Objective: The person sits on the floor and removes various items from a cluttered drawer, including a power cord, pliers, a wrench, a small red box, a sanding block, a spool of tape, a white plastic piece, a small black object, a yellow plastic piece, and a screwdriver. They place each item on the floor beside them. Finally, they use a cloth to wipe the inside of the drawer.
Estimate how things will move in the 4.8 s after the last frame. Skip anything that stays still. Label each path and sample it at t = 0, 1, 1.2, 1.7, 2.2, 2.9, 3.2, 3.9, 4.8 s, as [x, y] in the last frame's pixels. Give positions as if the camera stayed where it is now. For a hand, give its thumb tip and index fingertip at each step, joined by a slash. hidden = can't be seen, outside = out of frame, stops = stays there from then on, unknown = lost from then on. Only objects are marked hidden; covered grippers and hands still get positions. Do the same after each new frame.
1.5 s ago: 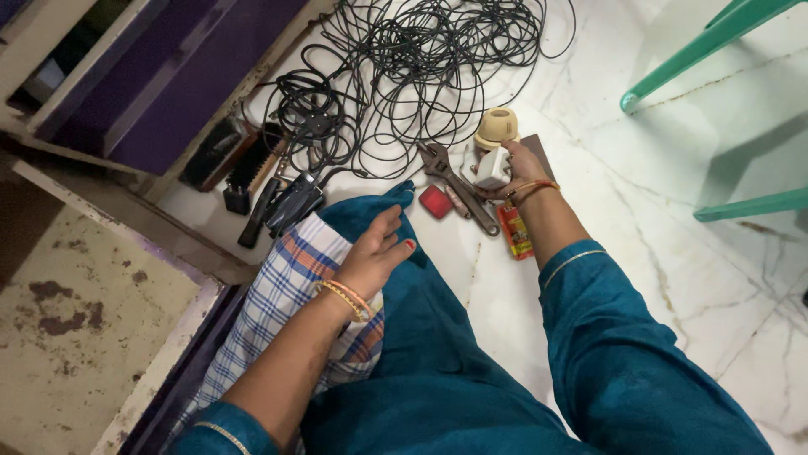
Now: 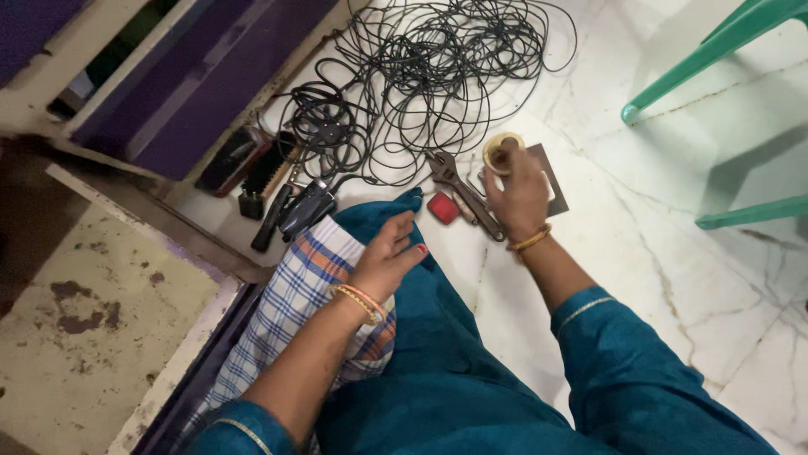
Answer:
off-white multi-plug adapter: hidden hidden hidden hidden hidden hidden outside outside [187, 282]
left hand: [423, 248]/[410, 214] [172, 353]/[130, 303] [122, 381]/[74, 341] [57, 381]/outside [60, 365]/[3, 344] [47, 371]/outside [14, 375]/outside outside [126, 337]/[101, 299]
right hand: [486, 171]/[498, 153] [120, 350]/[117, 344] [74, 370]/[72, 364] [60, 303]/[52, 276] [67, 222]/[34, 177] [82, 220]/[64, 199] [1, 326]/outside outside [208, 291]/[188, 231]

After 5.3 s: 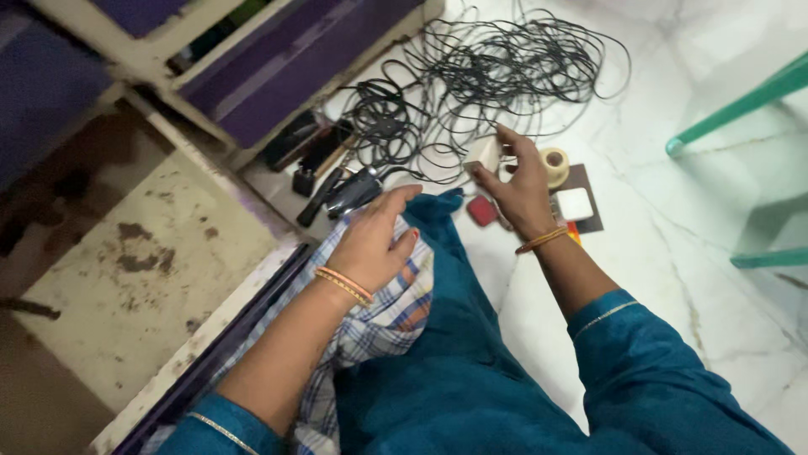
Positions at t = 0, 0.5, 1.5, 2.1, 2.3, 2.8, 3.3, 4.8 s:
off-white multi-plug adapter: [482, 157] [584, 158] [585, 173] stops
cream angled plastic fitting: outside outside outside outside outside outside outside [15, 332]
left hand: [414, 234]/[418, 187] [473, 236]/[481, 196] [444, 216]/[455, 174] [243, 271]/[241, 228] [178, 300]/[168, 259] [95, 353]/[66, 319] [62, 347]/[29, 320] outside
right hand: [477, 171]/[499, 128] [581, 171]/[602, 130] [470, 170]/[466, 132] [272, 234]/[229, 199] [209, 265]/[154, 238] [143, 305]/[94, 291] [88, 295]/[49, 272] [49, 351]/[27, 362]

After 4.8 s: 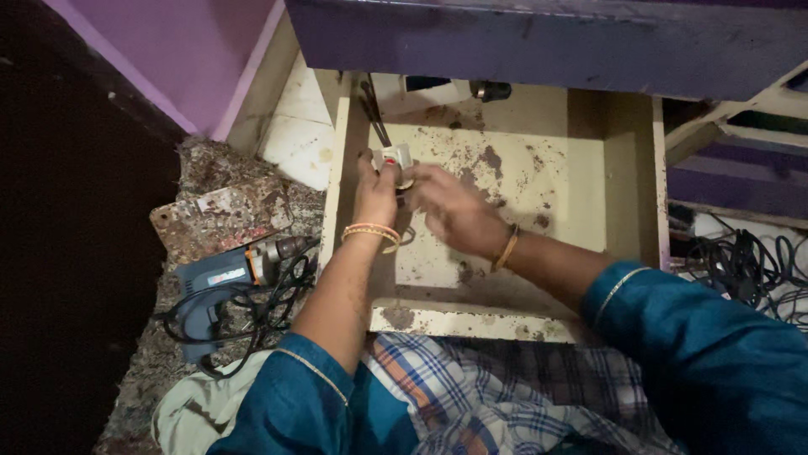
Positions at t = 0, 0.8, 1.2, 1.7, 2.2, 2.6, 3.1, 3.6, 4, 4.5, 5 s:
cream angled plastic fitting: [396, 163] [413, 168] [441, 177] [509, 203] [638, 273] [774, 348] outside outside outside hidden hidden
small black bulb socket: [492, 91] [482, 138] [476, 167] [580, 212] [701, 301] outside outside outside outside outside outside
left hand: [390, 161]/[367, 147] [412, 170]/[385, 144] [437, 182]/[434, 138] [495, 232]/[484, 158] [619, 303]/[621, 207] [749, 371]/[739, 311] outside outside outside outside outside
right hand: [434, 211]/[420, 204] [491, 123]/[496, 115] [472, 158]/[467, 156] [583, 216]/[580, 198] [671, 293]/[673, 259] [783, 363]/[786, 338] outside outside outside outside outside

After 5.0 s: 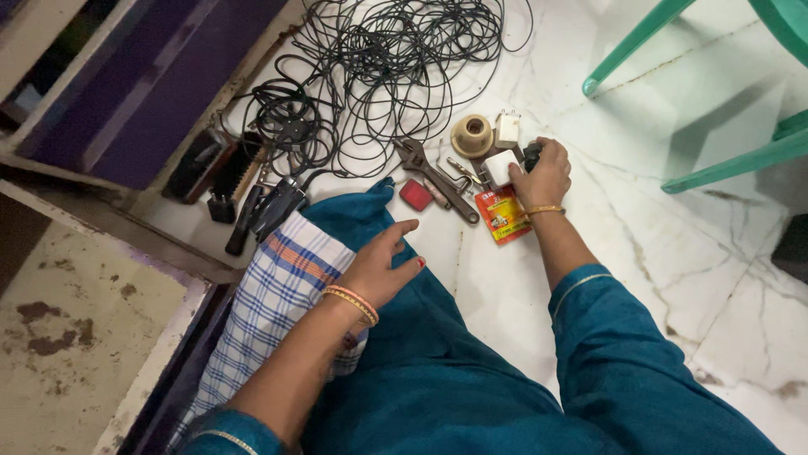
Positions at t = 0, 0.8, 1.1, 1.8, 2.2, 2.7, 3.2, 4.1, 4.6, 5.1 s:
small black bulb socket: [532, 154] [519, 172] stops
left hand: [422, 262]/[414, 223] [246, 301]/[209, 248] [97, 410]/[66, 368] outside outside outside outside outside outside outside
right hand: [512, 168]/[540, 143] [248, 255]/[216, 228] [114, 349]/[46, 339] outside outside outside outside outside outside outside

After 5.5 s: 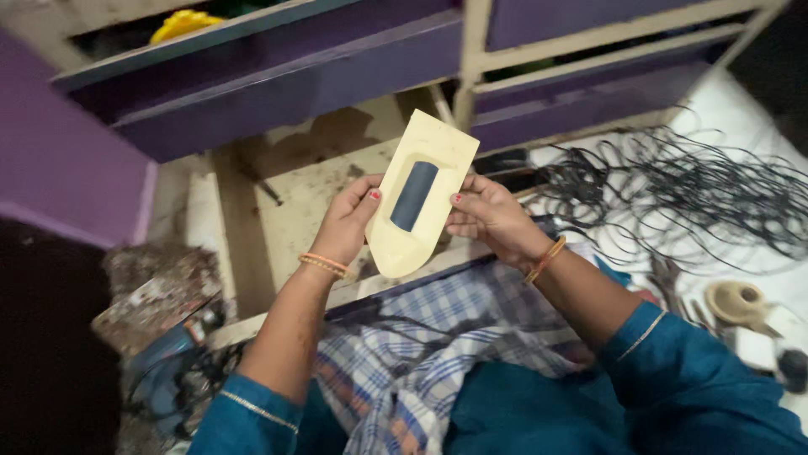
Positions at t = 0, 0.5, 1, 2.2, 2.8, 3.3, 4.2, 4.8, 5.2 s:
pale yellow plastic trowel with dark handle: [417, 193] [609, 186] [784, 273] [798, 429] outside stops
pair of long rusty nails: [263, 186] [263, 186] [263, 186] [263, 186] [263, 186] [263, 186] [263, 186] [263, 186] [264, 163]
left hand: [379, 189]/[393, 183] [538, 230]/[539, 187] [670, 298]/[678, 251] [716, 374]/[732, 336] [684, 323]/[698, 278] [522, 243]/[531, 191] [285, 262]/[289, 245] [274, 242]/[264, 225] [279, 244]/[264, 224]
right hand: [454, 195]/[448, 189] [638, 202]/[622, 190] outside outside [727, 278]/[782, 242] [545, 196]/[561, 145] [359, 232]/[343, 217] [282, 189]/[289, 172] [278, 180]/[290, 175]

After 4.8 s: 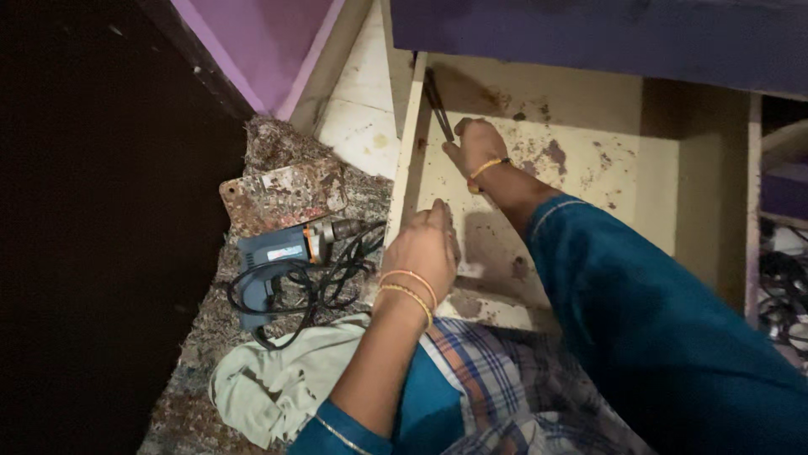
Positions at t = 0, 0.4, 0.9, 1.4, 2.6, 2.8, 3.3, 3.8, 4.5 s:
pair of long rusty nails: [438, 106] [435, 104] [435, 111] [438, 117] [690, 291] [749, 333] outside outside outside
left hand: [446, 233]/[438, 202] [449, 237]/[436, 198] [444, 232]/[435, 201] [443, 237]/[435, 202] [659, 274]/[657, 271] [714, 302]/[706, 306] outside outside outside
right hand: [444, 147]/[460, 131] [440, 131]/[454, 132] [443, 137]/[452, 133] [437, 145]/[446, 146] [670, 333]/[653, 327] [727, 370]/[697, 361] outside/[805, 448] outside outside

